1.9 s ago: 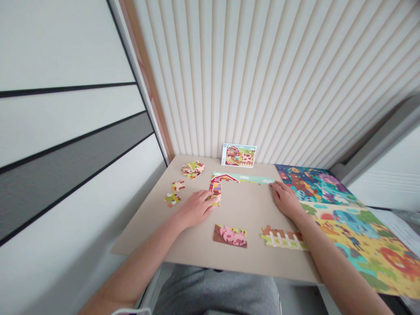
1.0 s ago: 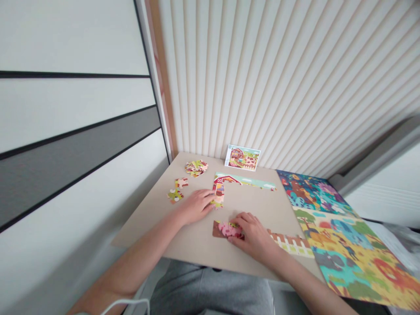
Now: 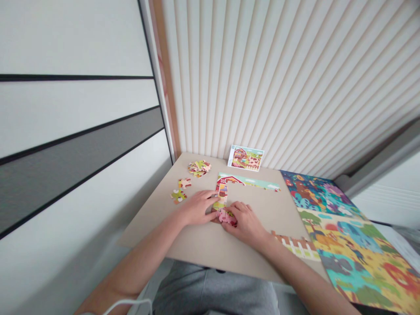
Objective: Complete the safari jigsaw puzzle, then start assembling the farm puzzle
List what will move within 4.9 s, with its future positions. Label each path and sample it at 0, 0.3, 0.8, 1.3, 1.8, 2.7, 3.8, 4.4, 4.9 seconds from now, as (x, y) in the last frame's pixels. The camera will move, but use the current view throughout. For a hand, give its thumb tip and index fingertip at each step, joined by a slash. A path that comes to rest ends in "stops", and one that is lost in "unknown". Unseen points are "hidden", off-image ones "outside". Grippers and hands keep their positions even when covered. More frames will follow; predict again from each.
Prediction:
white fence puzzle section: (295, 247) (295, 247) (295, 247) (295, 247) (295, 247) (277, 229) (268, 222) stops
left hand: (219, 214)/(223, 200) (219, 213)/(224, 199) (220, 213)/(224, 199) (221, 213)/(224, 199) (221, 213)/(225, 199) (223, 220)/(234, 217) stops
right hand: (226, 223)/(225, 213) (226, 221)/(226, 213) (227, 220)/(225, 215) (229, 221)/(224, 216) (229, 221)/(225, 216) (274, 243)/(265, 233) (255, 227)/(246, 219) (253, 226)/(243, 222) (256, 227)/(246, 223)

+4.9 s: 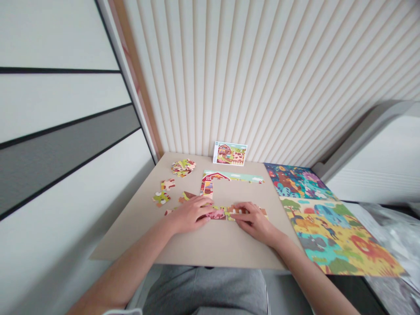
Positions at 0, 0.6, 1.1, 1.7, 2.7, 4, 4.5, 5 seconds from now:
white fence puzzle section: (247, 214) (262, 220) (276, 223) (276, 223) (276, 223) (276, 223) (276, 223) (267, 220)
brown and green path puzzle piece: (187, 197) (187, 197) (187, 197) (190, 199) (234, 226) (228, 213) stops
left hand: (208, 218)/(218, 212) (212, 237)/(221, 228) (170, 220)/(175, 210) (187, 205)/(193, 191) (240, 217)/(251, 200) (223, 208)/(228, 203) (221, 207)/(226, 198) (218, 210)/(214, 189)
right hand: (241, 220)/(231, 218) (257, 224)/(248, 221) (259, 226)/(250, 221) (258, 225)/(249, 221) (247, 217)/(242, 207) (236, 215)/(232, 211) (243, 214)/(239, 212) (254, 223)/(248, 213)

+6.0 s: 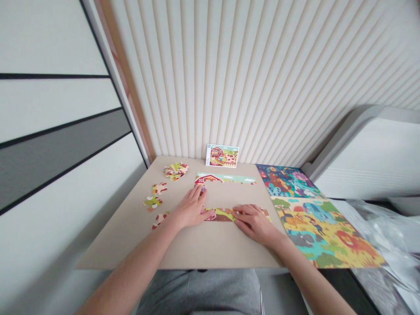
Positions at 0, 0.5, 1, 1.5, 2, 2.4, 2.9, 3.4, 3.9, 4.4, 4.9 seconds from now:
brown-spotted cow puzzle piece: (159, 220) (159, 220) (159, 220) (167, 224) (163, 227) (182, 216) (231, 196) (235, 202) (236, 201) (256, 190) (260, 198)
left hand: (212, 213)/(208, 191) (212, 211)/(206, 188) (214, 212)/(207, 189) (174, 232)/(177, 217) (164, 230)/(164, 214) (186, 216)/(187, 216) (231, 196)/(230, 193) (236, 202)/(235, 199) (236, 207)/(235, 197) (233, 210)/(238, 207) (233, 218)/(238, 218)
right hand: (239, 223)/(232, 217) (264, 223)/(260, 215) (263, 225)/(260, 216) (266, 224)/(265, 214) (266, 224)/(265, 215) (268, 223)/(265, 214) (258, 198)/(253, 196) (242, 206)/(238, 200) (246, 204)/(243, 208) (264, 192)/(261, 195) (268, 199)/(265, 200)

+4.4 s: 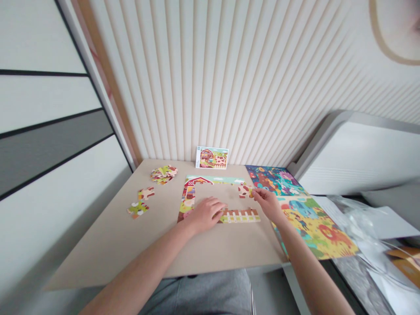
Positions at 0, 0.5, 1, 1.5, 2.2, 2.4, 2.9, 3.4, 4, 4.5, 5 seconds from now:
brown-spotted cow puzzle piece: (245, 191) (249, 198) (250, 202) (250, 202) (248, 203) (248, 203) (249, 202) (259, 202) (249, 203) (252, 198) (249, 199)
left hand: (223, 212)/(228, 209) (223, 220)/(228, 219) stops
right hand: (253, 192)/(250, 195) (256, 199)/(255, 200) (257, 203)/(254, 197) (257, 205)/(254, 199) (255, 204)/(252, 199) (253, 206)/(249, 200) (253, 206)/(252, 200) (262, 196)/(258, 192) (251, 196)/(248, 194) (257, 194)/(253, 189) (256, 197)/(253, 195)

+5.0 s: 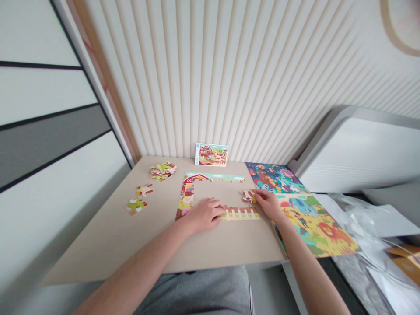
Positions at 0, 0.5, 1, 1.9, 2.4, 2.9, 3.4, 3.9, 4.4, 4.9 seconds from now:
brown-spotted cow puzzle piece: (249, 196) (249, 200) (248, 200) (247, 199) (208, 236) stops
pink and cream cow puzzle piece: (144, 190) (144, 190) (144, 190) (148, 186) (155, 192) (203, 226) (201, 232) stops
green puzzle piece with white sheep: (136, 206) (136, 206) (136, 206) (136, 206) (136, 206) (136, 206) (138, 207) (191, 201) (244, 185) (244, 184)
left hand: (222, 217)/(226, 216) (222, 217)/(226, 216) (222, 217)/(227, 216) (156, 191)/(152, 187) (161, 184)/(161, 184) (204, 212)/(209, 204) (137, 212)/(144, 199) (191, 193)/(191, 190) (213, 203)/(218, 203) (218, 211)/(222, 212)
right hand: (255, 194)/(252, 192) (256, 197)/(252, 196) (255, 198)/(252, 197) (254, 198)/(252, 196) (215, 226)/(210, 228) (207, 223)/(209, 232) (209, 225)/(211, 227) (207, 215)/(204, 209) (249, 185)/(245, 180) (243, 189)/(244, 182)

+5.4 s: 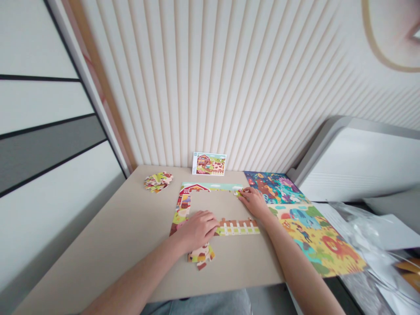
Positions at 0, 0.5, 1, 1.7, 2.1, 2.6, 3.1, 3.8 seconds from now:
brown-spotted cow puzzle piece: (203, 257) (203, 257) (203, 257) (203, 257) (203, 257) (203, 257) (204, 252) (220, 271)
pink and cream cow puzzle piece: (198, 252) (198, 252) (198, 252) (200, 246) (207, 229) (200, 213) (203, 216) (204, 216)
left hand: (217, 227)/(219, 230) (216, 228)/(218, 230) (214, 227)/(216, 229) (202, 264)/(203, 244) (214, 234)/(212, 231) (205, 206)/(200, 207) (210, 213)/(207, 213) (210, 213)/(207, 212)
right hand: (241, 197)/(240, 194) (243, 198)/(239, 193) (244, 198)/(239, 193) (248, 197)/(245, 191) (249, 196)/(246, 190) (234, 209)/(229, 207) (213, 292)/(206, 273) (226, 290)/(224, 285)

